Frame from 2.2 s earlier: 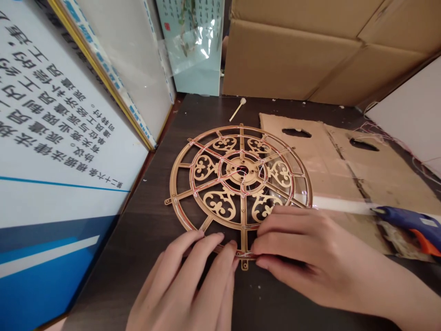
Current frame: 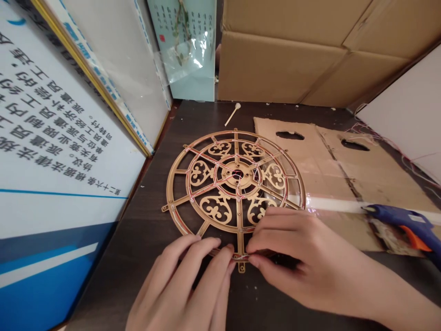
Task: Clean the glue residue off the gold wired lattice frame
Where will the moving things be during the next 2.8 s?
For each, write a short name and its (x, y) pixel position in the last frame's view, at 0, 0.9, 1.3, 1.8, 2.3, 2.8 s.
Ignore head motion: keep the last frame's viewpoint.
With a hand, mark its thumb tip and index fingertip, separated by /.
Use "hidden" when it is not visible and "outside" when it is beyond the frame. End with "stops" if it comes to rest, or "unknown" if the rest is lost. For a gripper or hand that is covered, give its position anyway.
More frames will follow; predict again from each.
gold wired lattice frame: (238, 176) (249, 171) (254, 168) stops
right hand: (256, 252)/(252, 267) (264, 248)/(275, 262) (266, 247)/(275, 262) (269, 246)/(277, 262) (270, 242)/(283, 261) (269, 243)/(282, 259)

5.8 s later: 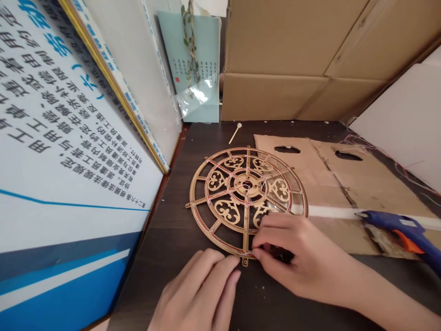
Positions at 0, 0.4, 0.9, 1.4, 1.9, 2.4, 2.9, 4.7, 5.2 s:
small dark hand tool: (281, 254) (277, 246) (281, 254) (272, 254) (270, 256) (269, 258) (266, 258) hidden hidden
right hand: (260, 246)/(261, 261) (267, 243)/(272, 255) (269, 251)/(262, 266) (258, 247)/(254, 262) (251, 251)/(257, 269) (257, 247)/(254, 263) (258, 250)/(256, 262) unknown

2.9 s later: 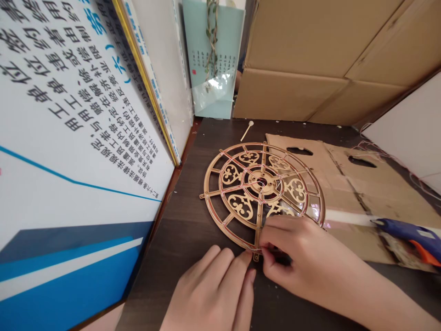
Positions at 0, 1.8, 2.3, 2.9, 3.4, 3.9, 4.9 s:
small dark hand tool: (280, 257) hidden hidden (309, 257) (302, 266) (303, 262) (298, 267)

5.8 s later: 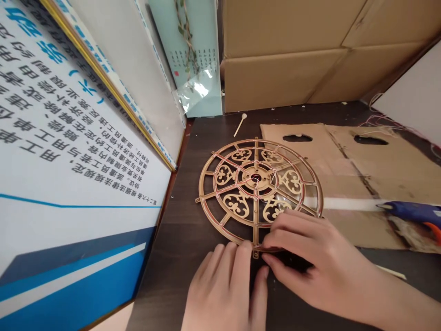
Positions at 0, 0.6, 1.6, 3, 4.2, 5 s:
gold wired lattice frame: (256, 179) (257, 180) (262, 188) (255, 194) (241, 200) (242, 200)
small dark hand tool: (293, 260) (303, 248) (293, 240) (293, 244) (257, 253) hidden
left hand: (249, 261)/(249, 248) (222, 255)/(215, 298) (225, 238)/(227, 242) (226, 253)/(229, 264) (204, 269)/(212, 271) (207, 270)/(212, 270)
right hand: (270, 245)/(265, 256) (279, 236)/(269, 239) (265, 238)/(270, 249) (271, 241)/(270, 255) (249, 254)/(253, 274) (248, 259)/(250, 264)

